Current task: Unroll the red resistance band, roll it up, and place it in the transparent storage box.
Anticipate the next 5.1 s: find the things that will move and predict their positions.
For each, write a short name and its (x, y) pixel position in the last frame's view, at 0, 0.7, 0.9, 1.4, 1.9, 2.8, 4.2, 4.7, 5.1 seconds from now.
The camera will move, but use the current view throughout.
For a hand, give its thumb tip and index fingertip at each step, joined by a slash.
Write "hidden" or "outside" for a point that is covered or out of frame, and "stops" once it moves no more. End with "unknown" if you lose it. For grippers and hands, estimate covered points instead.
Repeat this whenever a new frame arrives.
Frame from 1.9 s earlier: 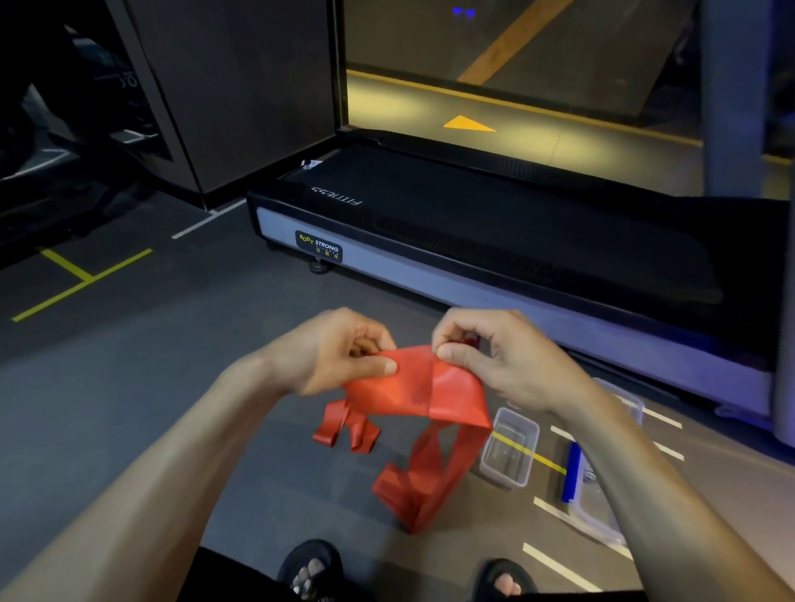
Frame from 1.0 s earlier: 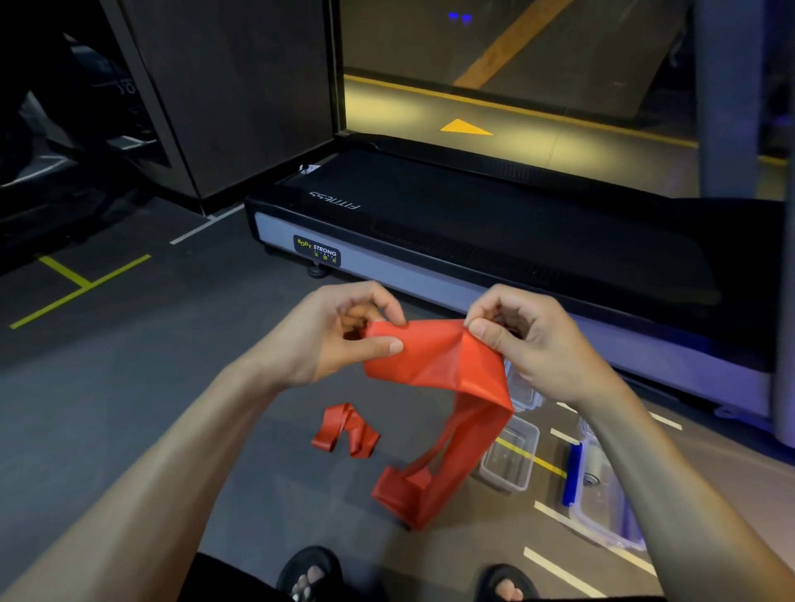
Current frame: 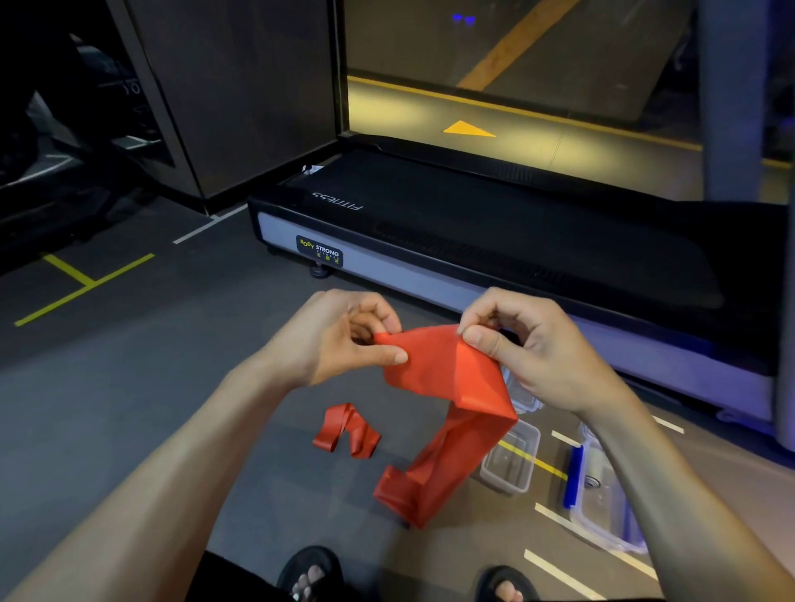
long red resistance band: (472, 420) (473, 416) (470, 417) (470, 415) (428, 425) (414, 425) (420, 407) stops
left hand: (406, 359)/(395, 339) (410, 345)/(389, 339) (414, 337)/(388, 332) (407, 326)/(393, 319) (419, 340)/(412, 334) (411, 330)/(410, 330) (408, 315)/(406, 308) (405, 320)/(405, 308) (403, 311)/(403, 305)
right hand: (464, 333)/(463, 338) (469, 330)/(471, 336) (471, 328)/(472, 336) (478, 328)/(478, 331) (433, 360)/(431, 363) (404, 363)/(402, 368) (427, 334)/(423, 341) stops

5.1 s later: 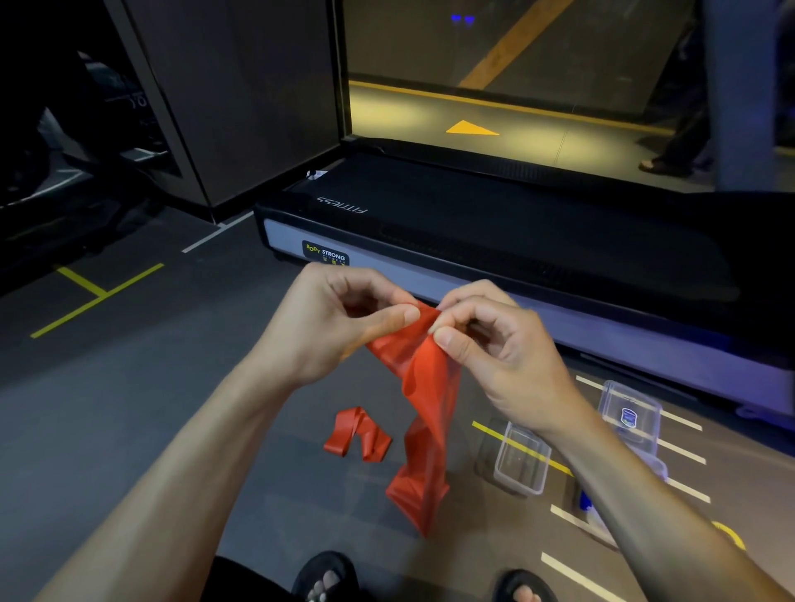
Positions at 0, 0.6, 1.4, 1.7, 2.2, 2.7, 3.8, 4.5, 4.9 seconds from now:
long red resistance band: (429, 407) (413, 418) (417, 411) (420, 410) (424, 410) (426, 406) (424, 404) (429, 400) (430, 397)
left hand: (411, 315)/(411, 308) (416, 324)/(415, 321) (416, 323)/(416, 280) (417, 325)/(416, 300) (421, 326)/(423, 310) (427, 317)/(425, 306) (427, 316)/(423, 304) (406, 310)/(418, 294) (411, 304)/(417, 288)
right hand: (435, 333)/(434, 338) (422, 336)/(419, 340) (426, 331)/(425, 335) (427, 330)/(429, 334) (431, 329)/(435, 338) (436, 324)/(440, 334) (438, 320)/(443, 332) (445, 312)/(448, 324) (449, 307)/(450, 319)

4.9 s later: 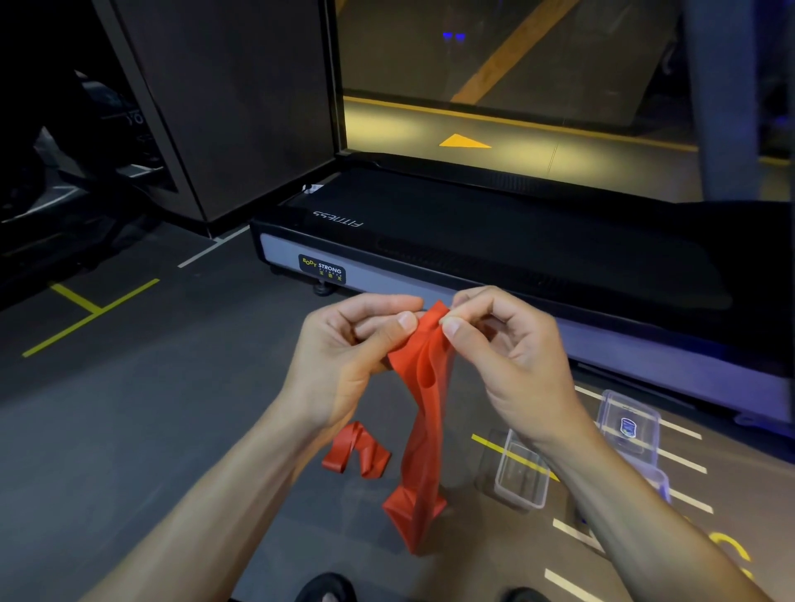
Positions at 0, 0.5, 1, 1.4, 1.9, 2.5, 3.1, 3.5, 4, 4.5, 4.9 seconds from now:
long red resistance band: (429, 416) (430, 414) (431, 413) (432, 414) (433, 418) (429, 417) (428, 426) (438, 418) (435, 406) (447, 396) (436, 377)
left hand: (409, 323)/(414, 306) (411, 321)/(415, 305) (413, 323)/(417, 308) (415, 324)/(420, 310) (425, 326)/(423, 306) (421, 329)/(418, 303) (424, 342)/(428, 306) (437, 344)/(437, 296) (433, 320)/(436, 310) (480, 322)/(436, 265) (420, 275)/(410, 235)
right hand: (447, 325)/(447, 336) (446, 327)/(449, 337) (446, 325)/(447, 336) (446, 325)/(449, 337) (441, 330)/(444, 341) (443, 318)/(441, 317) (442, 329)/(434, 314) (462, 310)/(462, 309) (476, 295)/(474, 295) (486, 266)/(485, 274) (483, 243)/(478, 251)

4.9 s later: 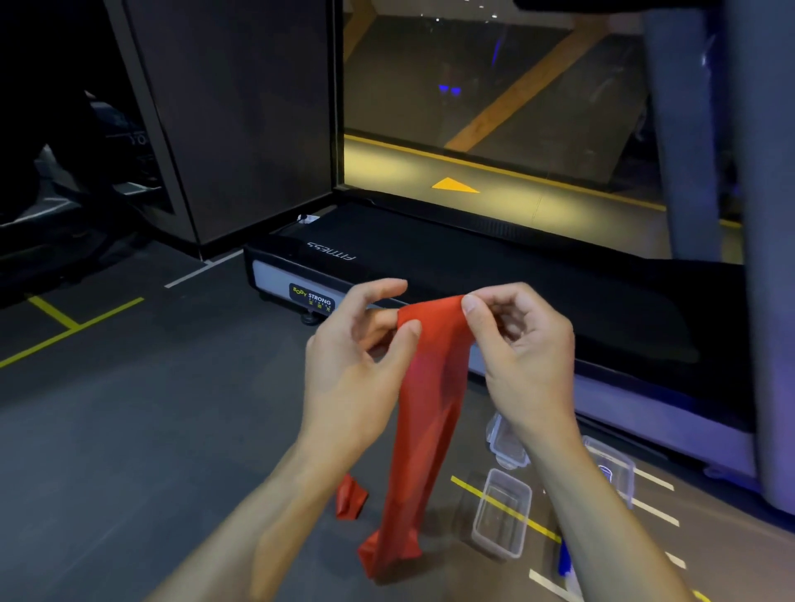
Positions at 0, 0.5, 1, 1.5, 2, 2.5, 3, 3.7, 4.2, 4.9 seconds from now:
long red resistance band: (424, 422) (436, 309) (439, 296) (395, 355) (413, 361) (405, 401) (385, 450) (372, 418) (391, 419) (464, 372)
left hand: (414, 324)/(406, 288) outside outside outside (425, 59)/(424, 81) (437, 130)/(435, 142) (427, 188)/(429, 193) (386, 293)/(392, 293) (408, 371)/(411, 351) (441, 344)/(422, 357)
right hand: (471, 299)/(467, 306) outside outside outside (540, 54)/(523, 84) (536, 130)/(527, 150) (435, 169)/(439, 177) (411, 166)/(414, 177) (464, 81)/(466, 101) (504, 1)/(511, 19)

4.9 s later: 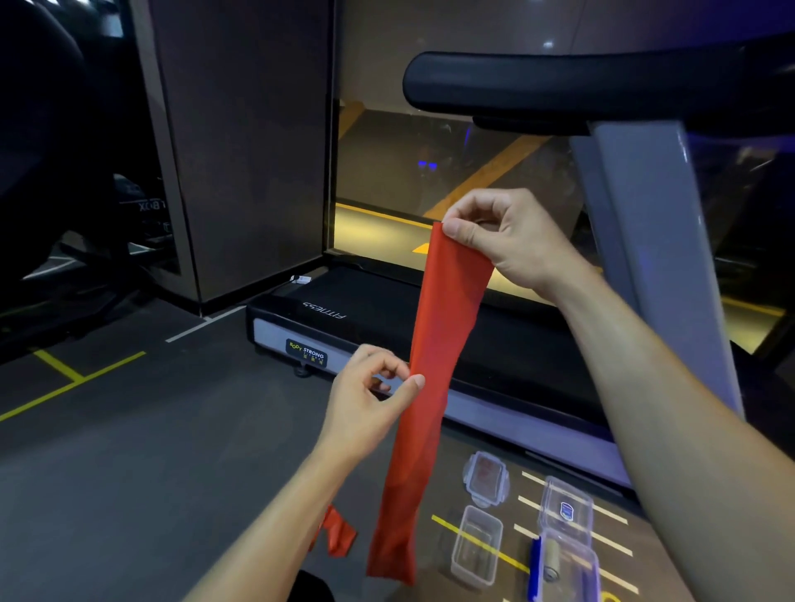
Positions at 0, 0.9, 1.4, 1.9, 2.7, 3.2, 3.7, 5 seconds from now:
long red resistance band: (430, 391) (435, 400) (436, 398) (406, 412) (402, 414) (415, 400) (410, 377) (429, 353)
left hand: (419, 378)/(408, 385) (419, 374)/(416, 362) (423, 381)/(411, 385) (373, 362)/(387, 356) (379, 364)/(384, 354) (401, 394)/(398, 382) (401, 382)/(394, 367) (403, 400)/(400, 396)
right hand: (442, 225)/(445, 233) (450, 224)/(450, 232) (468, 228)/(470, 235) (443, 403)/(437, 386) (412, 365)/(413, 367) (421, 349)/(412, 352) (422, 332)/(415, 335) (460, 290)/(446, 291)

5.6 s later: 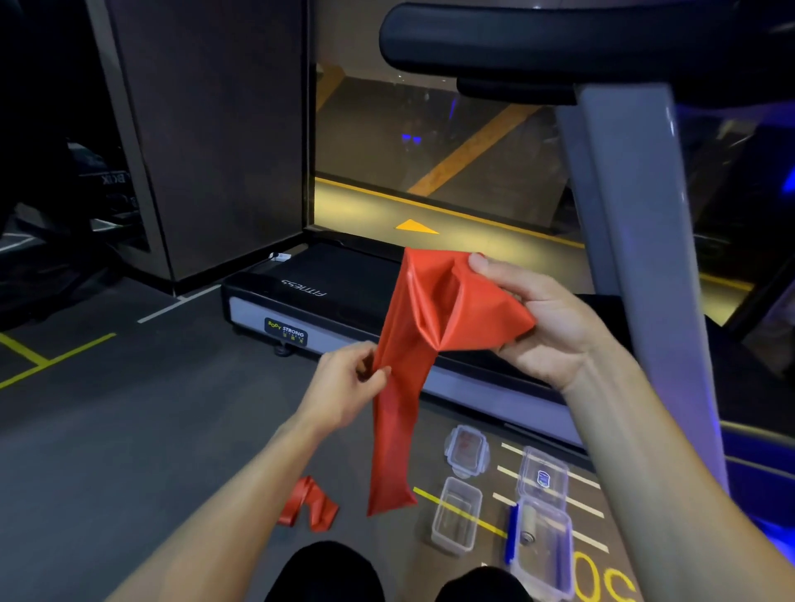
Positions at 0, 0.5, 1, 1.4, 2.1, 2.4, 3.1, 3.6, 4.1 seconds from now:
long red resistance band: (422, 329) (410, 429) (388, 410) (404, 401) (407, 393) (415, 388) (404, 379) (397, 366) (391, 362)
left hand: (384, 369)/(385, 372) (360, 331)/(376, 318) (362, 364)/(384, 355) (379, 378)/(399, 356) (389, 418)/(398, 413) (382, 418)/(399, 400) (365, 410)/(364, 401) (384, 420)/(384, 391) (347, 395)/(358, 386)
right hand: (472, 263)/(461, 268) (440, 468)/(439, 471) (404, 365)/(395, 377) (405, 355)/(399, 367) (411, 337)/(410, 351) (426, 335)/(424, 347) (421, 323)/(422, 333) (402, 313)/(407, 326) (411, 314)/(415, 323)

